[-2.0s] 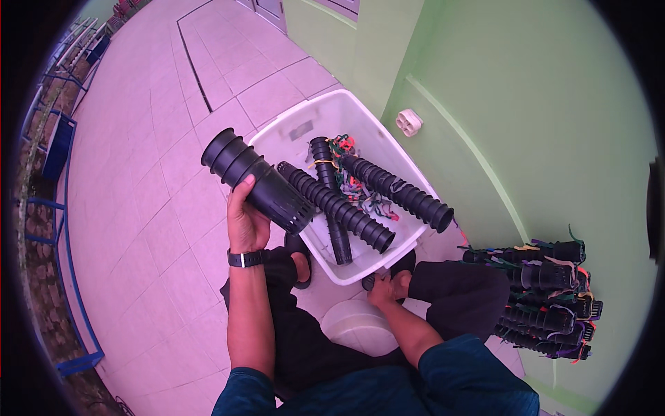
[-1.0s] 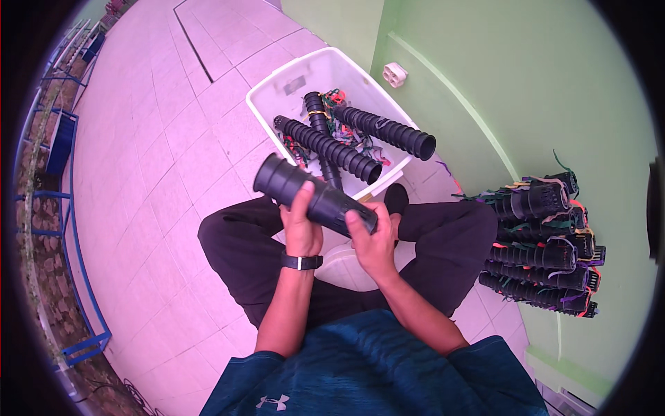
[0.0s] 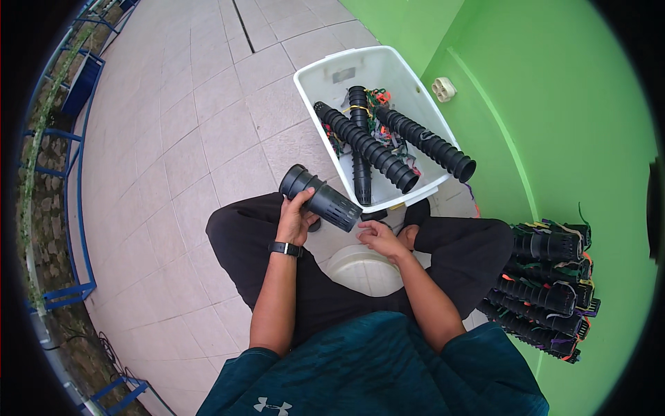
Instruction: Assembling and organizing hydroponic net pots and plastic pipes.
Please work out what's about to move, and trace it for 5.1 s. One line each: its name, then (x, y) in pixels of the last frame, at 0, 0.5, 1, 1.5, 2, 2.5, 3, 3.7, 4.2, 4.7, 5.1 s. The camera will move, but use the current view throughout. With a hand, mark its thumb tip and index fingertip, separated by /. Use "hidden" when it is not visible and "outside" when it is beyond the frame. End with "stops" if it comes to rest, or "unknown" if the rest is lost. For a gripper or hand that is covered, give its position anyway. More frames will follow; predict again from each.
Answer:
black slotted net pot: (331, 206) (317, 211) (329, 208) (349, 226) (346, 215) (344, 224) (325, 228) (369, 216) (357, 234) (339, 242) (325, 248)
black slotted net pot: (302, 186) (288, 184) (301, 191) (328, 220) (321, 198) (317, 206) (286, 216) (262, 236) (275, 223) (325, 247) (372, 107)
black slotted net pot: (292, 180) (278, 176) (292, 185) (280, 191) (250, 228) (210, 280) (210, 280) (210, 280) (210, 280) (210, 280) (317, 361)
left hand: (308, 189)/(311, 186) (294, 187)/(296, 180) (299, 194)/(308, 186) (256, 178)/(275, 177) (321, 198)/(330, 185) (328, 220)/(328, 187) (277, 217)/(284, 195) (225, 235)/(252, 238) (254, 245)/(259, 231) (313, 293)/(301, 280) (321, 351)/(322, 360)
right hand: (360, 236)/(364, 221) (326, 221)/(338, 213) (352, 222)/(352, 214) (351, 244)/(365, 215) (358, 215)/(357, 217) (371, 213)/(348, 228) (334, 229)/(335, 225) (372, 221)/(383, 204) (359, 242)/(365, 220) (336, 247)/(332, 216) (386, 100)/(392, 78)

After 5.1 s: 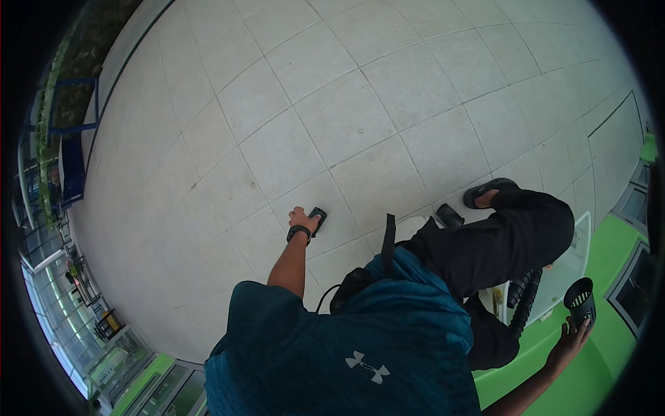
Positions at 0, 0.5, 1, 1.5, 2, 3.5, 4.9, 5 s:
black slotted net pot: (580, 302) (565, 362) (510, 351) (463, 294) (468, 287) stops
black slotted net pot: (316, 219) (327, 195) (444, 96) (536, 218) (606, 249) (603, 260) (591, 299) (592, 301)
green fabric wick strip: hidden hidden hidden hidden hidden (539, 252) (575, 322) (575, 322)
left hand: (317, 212)/(300, 212) (323, 200)/(317, 211) (432, 74)/(435, 69) (533, 216)/(531, 202) (615, 248)/(610, 247) (605, 246)/(600, 249) (587, 293)/(589, 286) (587, 294)/(589, 287)
right hand: (587, 322)/(588, 315) (564, 380)/(567, 375) (509, 359)/(522, 361) (455, 297)/(475, 288) (531, 309)/(535, 307) (534, 252)/(536, 246) (580, 315)/(582, 313) (579, 315)/(582, 313)

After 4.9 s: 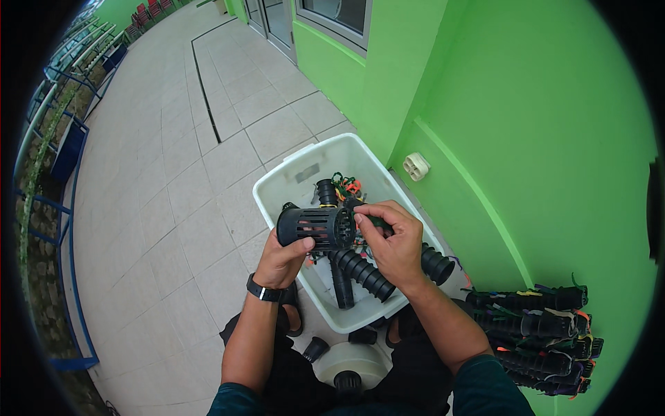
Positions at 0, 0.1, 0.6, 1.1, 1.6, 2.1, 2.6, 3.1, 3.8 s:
black slotted net pot: (316, 229) (317, 230) (320, 229) (327, 231) (333, 240) (326, 232) (333, 233) (325, 227) (325, 225)
green fabric wick strip: (378, 223) (378, 223) (382, 225) (383, 228) (378, 230) (367, 222) (361, 240) (362, 230) hidden
left hand: (311, 240)/(312, 214) (313, 241)/(314, 215) (318, 241)/(321, 216) (319, 239)/(329, 216) (326, 258)/(338, 227) (315, 243)/(329, 218) (324, 232)/(336, 221) (313, 225)/(325, 213) (312, 227)/(320, 211)
right hand: (362, 218)/(359, 210) (362, 219)/(360, 211) (364, 223)/(362, 213) (372, 224)/(372, 211) (361, 232)/(364, 199) (363, 238)/(369, 219) (367, 250)/(366, 243) (371, 230)/(365, 229) (349, 233)/(342, 234)

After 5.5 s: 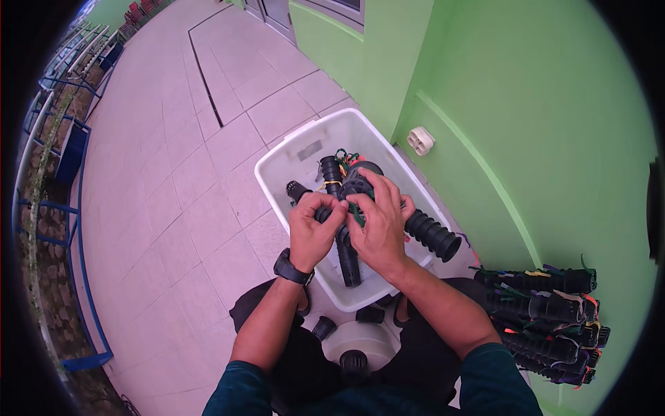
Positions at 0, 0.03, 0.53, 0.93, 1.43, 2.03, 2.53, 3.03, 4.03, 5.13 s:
black slotted net pot: (354, 365) (354, 365) (354, 365) (354, 365) (354, 365) (354, 365) (354, 365) (354, 368) (238, 199) (314, 196)
black slotted net pot: (363, 184) (361, 185) (411, 241) (508, 313) (610, 358) (590, 320) (572, 319) hidden hidden hidden
green fabric wick strip: (353, 210) (353, 211) (380, 232) (493, 303) hidden (597, 299) (570, 305) hidden hidden hidden
gray fabric wick strip: hidden hidden hidden hidden hidden hidden hidden hidden (372, 222) (383, 210)
left hand: (340, 205)/(335, 208) (340, 204)/(335, 208) (327, 227)/(324, 226) (294, 248)/(291, 233) (301, 261)/(301, 244) (302, 256)/(300, 241) (299, 259)/(295, 242) (300, 274)/(294, 259) (217, 206)/(226, 194) (306, 201)/(310, 186)
right hand: (349, 215)/(352, 201) (350, 216)/(353, 201) (406, 250)/(427, 212) (505, 321)/(534, 298) unknown

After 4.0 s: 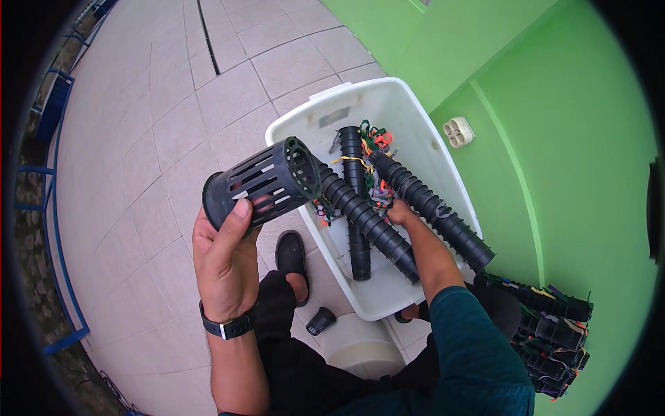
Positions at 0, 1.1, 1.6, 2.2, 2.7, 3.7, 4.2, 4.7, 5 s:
black slotted net pot: (263, 185) (377, 194) (393, 185) (391, 188) (397, 198) (409, 209) (414, 226) (399, 217) (403, 217)
gray fabric wick strip: (387, 206) (457, 226) (471, 203) (463, 199) (465, 204) (477, 218) (480, 229) (473, 230) (468, 231)
left hand: (233, 203)/(244, 177) (377, 206)/(380, 181) (386, 191)/(390, 161) (386, 195)/(391, 167) (404, 212)/(404, 179) (414, 220)/(421, 191) (407, 249)/(419, 201) (398, 241)/(414, 201) (404, 231)/(414, 201)
right hand: (389, 212)/(391, 206) (465, 211)/(454, 183) (485, 193)/(489, 172) (468, 198)/(463, 191) (465, 199)/(464, 188) (468, 213)/(474, 192) (454, 245)/(456, 198) (459, 246)/(468, 233) (468, 244)/(471, 235)

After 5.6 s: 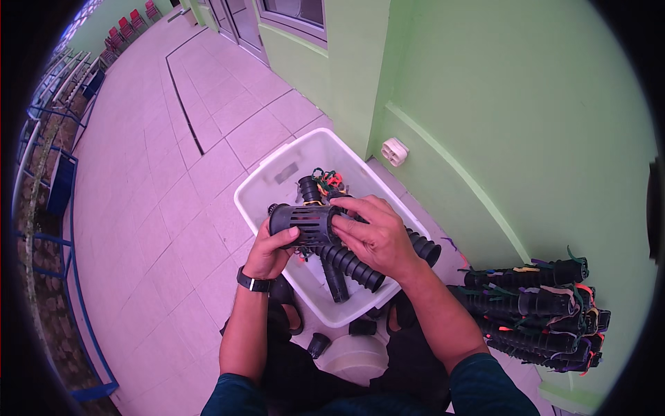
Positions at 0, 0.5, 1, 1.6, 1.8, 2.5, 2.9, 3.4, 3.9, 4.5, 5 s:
black slotted net pot: (306, 226) (305, 226) (311, 224) (308, 218) (313, 222) (323, 227) (313, 226) (320, 228) (311, 222) (307, 216) (340, 195)
gray fabric wick strip: (342, 222) (344, 218) (344, 217) (346, 206) (348, 208) (361, 217) (355, 220) (346, 224) (338, 225) (335, 222) (333, 219)
left hand: (294, 230)/(302, 210) (279, 225)/(294, 205) (293, 227)/(307, 209) (295, 221)/(302, 203) (299, 223)/(307, 206) (310, 239)/(321, 215) (298, 232)/(310, 213) (313, 226)/(320, 217) (296, 223)/(311, 208) (296, 220)/(298, 202) (328, 225)/(319, 220)
right hand: (340, 232)/(336, 221) (350, 217)/(351, 207) (346, 221)/(354, 214) (352, 210)/(353, 201) (350, 208)/(353, 198) (342, 223)/(350, 203) (343, 233)/(341, 224) (352, 230)/(344, 232) (344, 228)/(341, 225) (325, 234)/(318, 231) (333, 226)/(339, 214)

